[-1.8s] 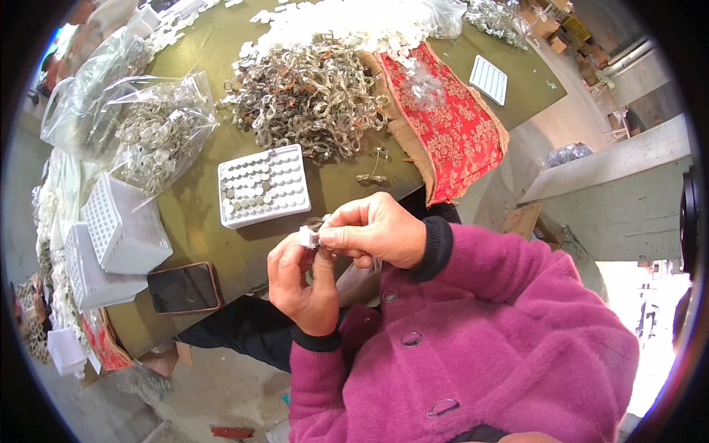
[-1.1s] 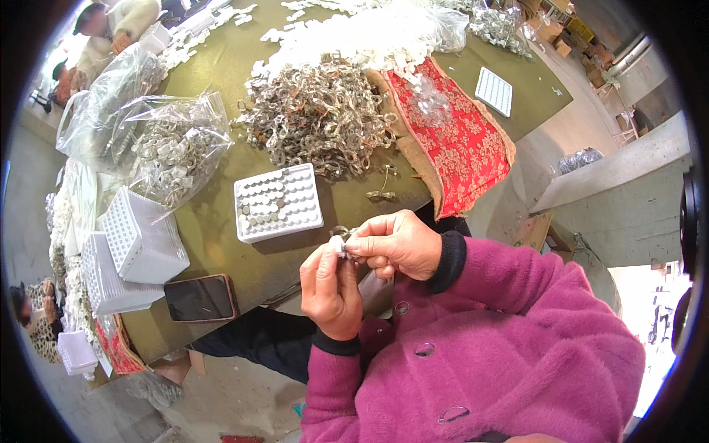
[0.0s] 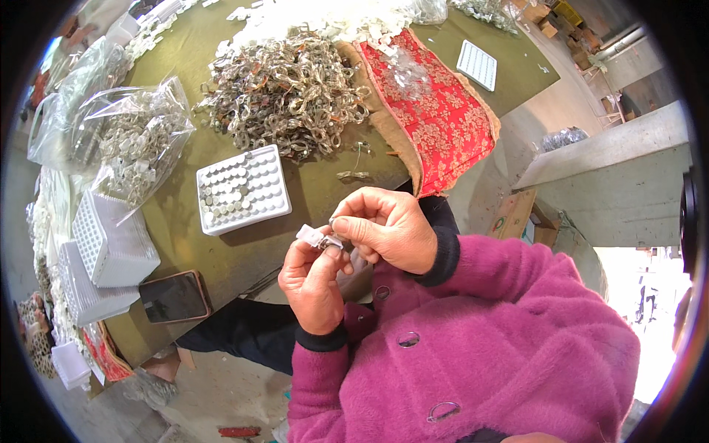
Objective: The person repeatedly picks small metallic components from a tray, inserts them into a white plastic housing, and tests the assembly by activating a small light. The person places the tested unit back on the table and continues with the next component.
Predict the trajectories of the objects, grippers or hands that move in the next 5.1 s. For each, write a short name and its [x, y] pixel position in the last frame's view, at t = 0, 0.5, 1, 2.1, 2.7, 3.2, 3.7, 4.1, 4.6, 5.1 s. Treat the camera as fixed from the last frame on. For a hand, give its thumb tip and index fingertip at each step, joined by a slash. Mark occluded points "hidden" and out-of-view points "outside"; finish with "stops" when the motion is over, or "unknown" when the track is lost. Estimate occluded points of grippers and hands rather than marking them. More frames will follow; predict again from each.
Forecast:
white battery housing with LED wire: [317, 238] [315, 247] [319, 238] [314, 245] [306, 258] [301, 253] [314, 248] [303, 245] [314, 237] [328, 248]
left hand: [331, 248]/[326, 231] [330, 254]/[325, 237] [338, 253]/[331, 232] [321, 256]/[324, 238] [319, 261]/[312, 242] [321, 263]/[303, 243] [329, 257]/[324, 243] [329, 252]/[314, 235] [318, 243]/[304, 222] [331, 260]/[324, 243]
right hand: [338, 222]/[338, 223] [343, 244]/[344, 234] [344, 239]/[341, 230] [348, 246]/[338, 236] [346, 251]/[349, 249] [331, 257]/[333, 261] [329, 250]/[343, 258] [324, 246]/[317, 234] [328, 235]/[336, 255] [334, 247]/[345, 259]

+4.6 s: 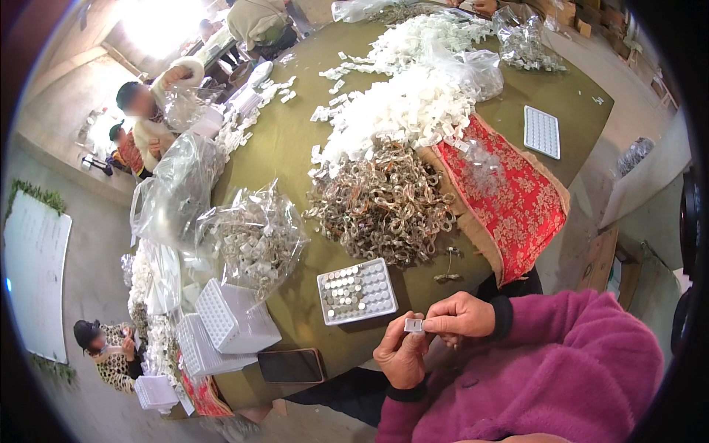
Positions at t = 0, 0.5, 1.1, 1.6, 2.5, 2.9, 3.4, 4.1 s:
white battery housing with LED wire: [414, 326] [425, 335] [434, 346] [434, 342] [433, 337] [426, 315] [425, 311] [431, 310]
left hand: [417, 330]/[406, 313] [427, 343]/[422, 331] [437, 353]/[430, 342] [439, 353]/[434, 342] [433, 343]/[425, 337] [425, 323]/[418, 313] [420, 310]/[416, 302] [430, 310]/[426, 307]
right hand: [425, 326]/[431, 339] [430, 334]/[439, 342] [440, 345]/[449, 351] [442, 353]/[450, 357] [442, 341]/[443, 340] [488, 212]/[490, 206] [482, 200]/[485, 195] [480, 213]/[487, 205]

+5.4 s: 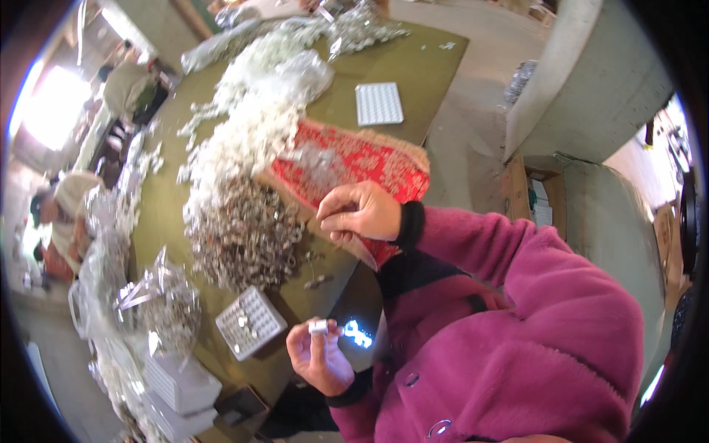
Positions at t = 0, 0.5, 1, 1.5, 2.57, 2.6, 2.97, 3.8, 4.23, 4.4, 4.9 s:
white battery housing with LED wire: [319, 328] [316, 341] [315, 351] [313, 353] [320, 353] [323, 354] [311, 358] hidden hidden hidden hidden
coiled LED wire bundle: hidden hidden hidden hidden hidden hidden hidden [308, 279] [304, 295] [302, 330] [319, 329]
small clear plastic tab: hidden [311, 319] [316, 344] hidden hidden hidden hidden hidden hidden hidden hidden
left hand: [314, 333]/[303, 327] [308, 349]/[298, 337] [306, 359]/[304, 343] [301, 358]/[303, 341] [310, 358]/[311, 344] [311, 358]/[312, 345] [300, 364]/[292, 347] [312, 313]/[287, 304] [303, 327]/[293, 317] [299, 337]/[294, 326] [329, 347]/[313, 335]
right hand: [325, 225]/[323, 222] [316, 314]/[314, 313] [322, 340]/[318, 336] [320, 342]/[316, 337] [329, 352]/[325, 346] [330, 353]/[326, 347] [326, 309]/[318, 308] [300, 294]/[300, 294] [311, 316]/[296, 298] [318, 317]/[293, 311] [336, 340]/[331, 333]

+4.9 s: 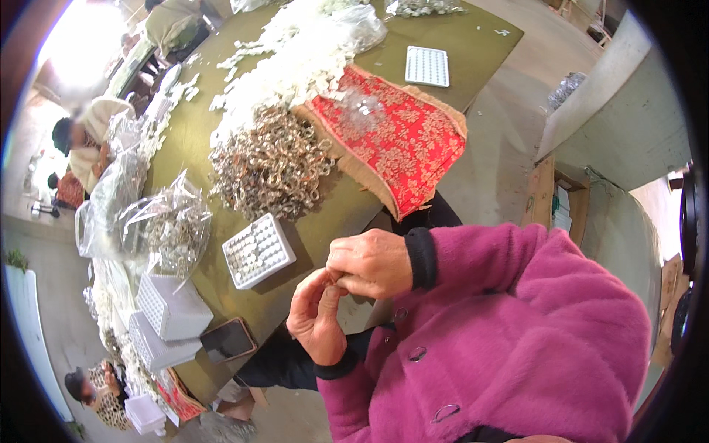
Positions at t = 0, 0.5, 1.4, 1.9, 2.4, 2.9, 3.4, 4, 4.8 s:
coiled LED wire bundle: [329, 267] [344, 270] [341, 250] [341, 245] [341, 247] [364, 184] [369, 163] [363, 198] [352, 257]
left hand: [335, 289]/[321, 273] [340, 288]/[330, 284] [334, 264]/[322, 262] [327, 263]/[319, 259] [339, 258]/[328, 251] [356, 191]/[348, 178] [319, 106]/[321, 103] [337, 137]/[331, 134] [351, 260]/[331, 245]
right hand: [343, 283]/[341, 274] [348, 276]/[346, 267] [338, 258]/[332, 252] [344, 246]/[339, 246] [347, 253]/[335, 244] [374, 187]/[369, 177] [376, 166]/[375, 158] [357, 155]/[363, 151] [361, 250]/[363, 241]

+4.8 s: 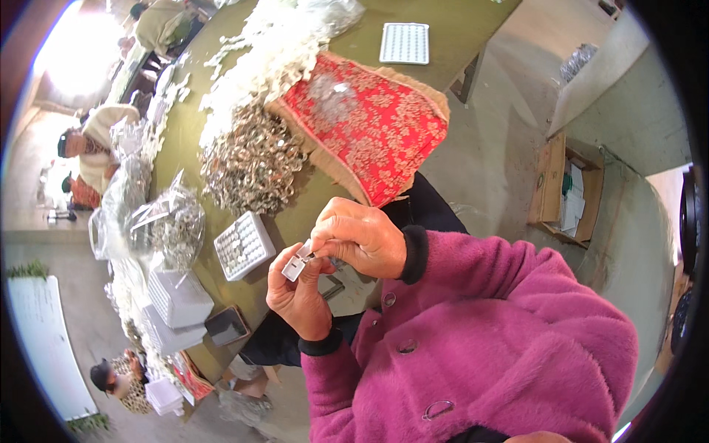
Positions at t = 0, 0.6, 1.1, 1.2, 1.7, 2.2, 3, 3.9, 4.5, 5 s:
coiled LED wire bundle: [314, 256] [294, 277] [287, 287] [287, 287] [285, 290] [281, 281] [275, 269] [285, 271] [291, 272] [280, 269]
white hinged plastic housing: [297, 264] [282, 283] [277, 291] [268, 291] [268, 294] [270, 296] [258, 292] [266, 284] [269, 286] [259, 278]
left hand: [315, 257]/[297, 244] [295, 279]/[281, 270] [290, 289]/[277, 276] [282, 288]/[271, 275] [279, 291]/[267, 281] [280, 295]/[268, 284] [262, 292]/[256, 279] [273, 284]/[264, 276] [276, 285]/[269, 278] [269, 280]/[260, 266]
right hand: [320, 250]/[318, 243] [298, 269]/[285, 268] [290, 279]/[280, 278] [285, 283]/[271, 282] [287, 283]/[279, 279] [284, 285]/[288, 283] [259, 258]/[243, 239] [254, 258]/[244, 247] [255, 247]/[252, 241] [256, 264]/[252, 259]

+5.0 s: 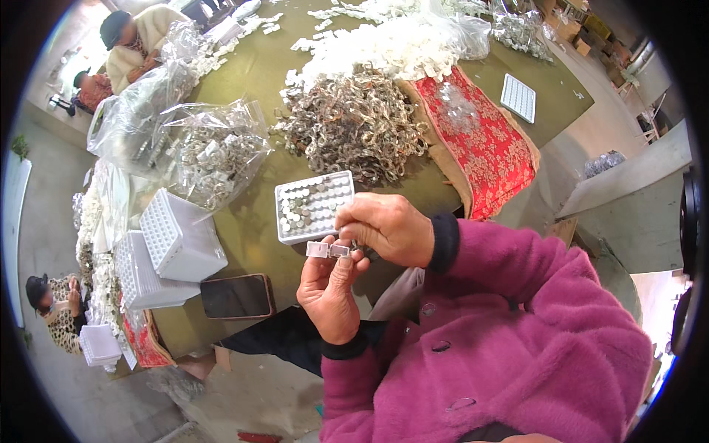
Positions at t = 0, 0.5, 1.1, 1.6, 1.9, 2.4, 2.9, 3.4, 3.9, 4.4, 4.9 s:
coiled LED wire bundle: [360, 248] hidden hidden [369, 257] [367, 249] hidden hidden hidden [407, 264] hidden hidden
white hinged plastic housing: [327, 250] [339, 249] [349, 254] [332, 256] [333, 248] [344, 246] [375, 258] [374, 266] [390, 265] [387, 260] hidden
silver button battery: hidden hidden [338, 209] [338, 209] [336, 209] [359, 248] [383, 264] hidden hidden hidden hidden
left hand: [344, 256]/[330, 237] [361, 261]/[345, 241] [365, 262]/[353, 244] [339, 264]/[338, 245] [335, 257]/[336, 238] [356, 261]/[351, 240] [385, 276]/[379, 258] [380, 277]/[364, 250] [391, 274]/[380, 256] [390, 270]/[383, 254] [409, 262]/[400, 245]
right hand: [346, 232]/[344, 224] [373, 258]/[359, 250] [373, 255]/[370, 247] [351, 218]/[353, 211] [343, 215]/[345, 209] [376, 264]/[368, 251] [393, 267]/[390, 252] [392, 268]/[392, 284] [402, 255]/[403, 273] [396, 259]/[402, 268] [409, 254]/[415, 263]

